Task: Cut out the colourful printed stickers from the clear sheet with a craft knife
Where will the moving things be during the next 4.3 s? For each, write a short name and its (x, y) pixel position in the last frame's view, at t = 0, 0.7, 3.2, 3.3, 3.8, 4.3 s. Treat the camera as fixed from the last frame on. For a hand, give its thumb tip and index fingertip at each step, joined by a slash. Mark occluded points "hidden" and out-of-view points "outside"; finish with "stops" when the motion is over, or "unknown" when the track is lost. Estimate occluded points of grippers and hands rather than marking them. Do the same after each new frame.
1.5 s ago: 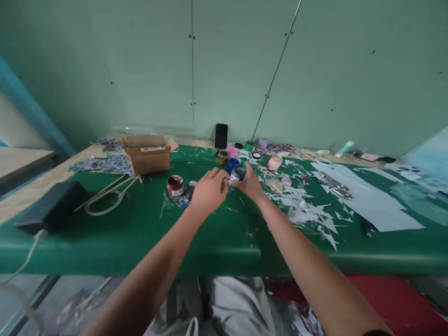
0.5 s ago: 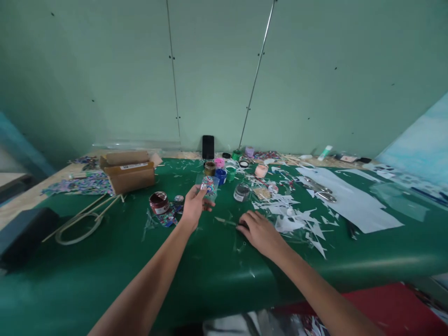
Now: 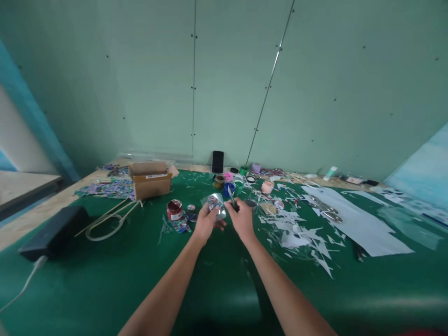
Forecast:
clear sheet piece with colourful sticker: (215, 205) (214, 201) (223, 208) stops
craft knife: (232, 200) (235, 205) (237, 202) (237, 203) (242, 203) (246, 206)
left hand: (222, 203)/(221, 204) (218, 203)/(218, 203) (226, 211)/(228, 208) (227, 211)/(228, 209) (229, 214)/(229, 212) (225, 210)/(225, 207)
right hand: (227, 201)/(228, 207) (235, 209)/(235, 210) (231, 211)/(237, 206) (232, 211)/(237, 206) (236, 207)/(241, 203) (233, 203)/(236, 198)

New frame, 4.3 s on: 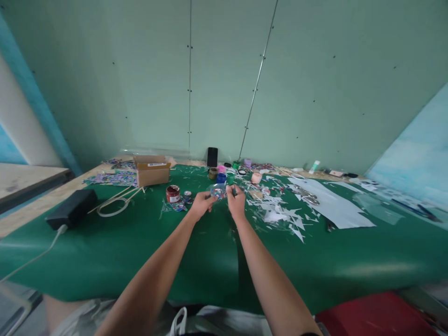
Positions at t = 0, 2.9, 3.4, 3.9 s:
clear sheet piece with colourful sticker: (218, 191) (206, 190) (209, 191) (213, 192)
craft knife: (234, 190) (226, 192) stops
right hand: (223, 187)/(226, 184) (222, 197)/(226, 194) stops

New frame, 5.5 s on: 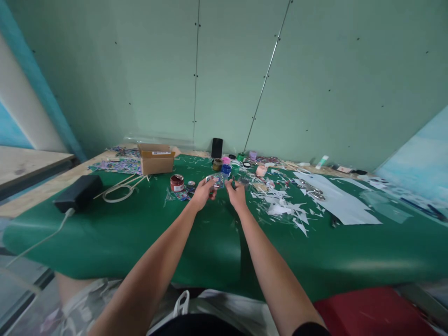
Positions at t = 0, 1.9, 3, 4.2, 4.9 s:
right hand: (222, 181)/(224, 178) (223, 188)/(228, 185) (227, 188)/(232, 184) (224, 190)/(229, 185) (227, 185)/(231, 182)

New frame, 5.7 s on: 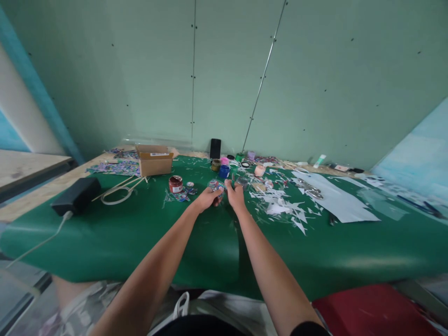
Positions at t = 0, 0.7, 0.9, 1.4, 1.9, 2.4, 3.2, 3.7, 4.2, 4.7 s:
clear sheet piece with colourful sticker: (216, 185) (210, 181) (208, 179) (207, 179) (212, 182) (214, 184) (216, 186) (218, 184) (214, 179) (215, 181)
craft knife: (232, 182) (226, 183) (225, 185) (225, 184) (226, 188) (227, 187) (232, 183) (231, 185) (224, 189) (226, 187)
right hand: (221, 181)/(223, 178) (220, 185)/(223, 182) (219, 188)/(222, 184) (221, 189)/(224, 186) (221, 190)/(224, 187) (223, 189)/(226, 186) (220, 185)/(222, 182) (221, 184)/(224, 181) (219, 191)/(222, 188) (222, 191)/(225, 187)

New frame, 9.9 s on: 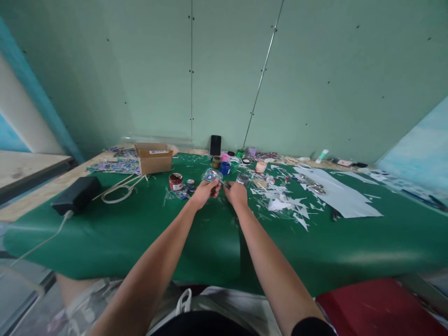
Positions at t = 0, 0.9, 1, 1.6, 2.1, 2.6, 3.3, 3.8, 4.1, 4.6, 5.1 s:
clear sheet piece with colourful sticker: (211, 175) (215, 181) (218, 184) (213, 178) (214, 180) (218, 184) (214, 179) (215, 181) (218, 184) (205, 174) (210, 176)
craft knife: (226, 184) (233, 182) (233, 181) (226, 187) (227, 186) (230, 184) (226, 187) (227, 186) (229, 185) (228, 182) (238, 185)
left hand: (219, 179)/(222, 179) (224, 184)/(226, 184) (224, 185)/(226, 185) (221, 181)/(224, 181) (223, 183)/(226, 184) (224, 186)/(228, 186) (221, 182)/(224, 182) (223, 184)/(227, 185) (225, 187)/(229, 188) (215, 176)/(218, 176) (218, 177)/(220, 178)

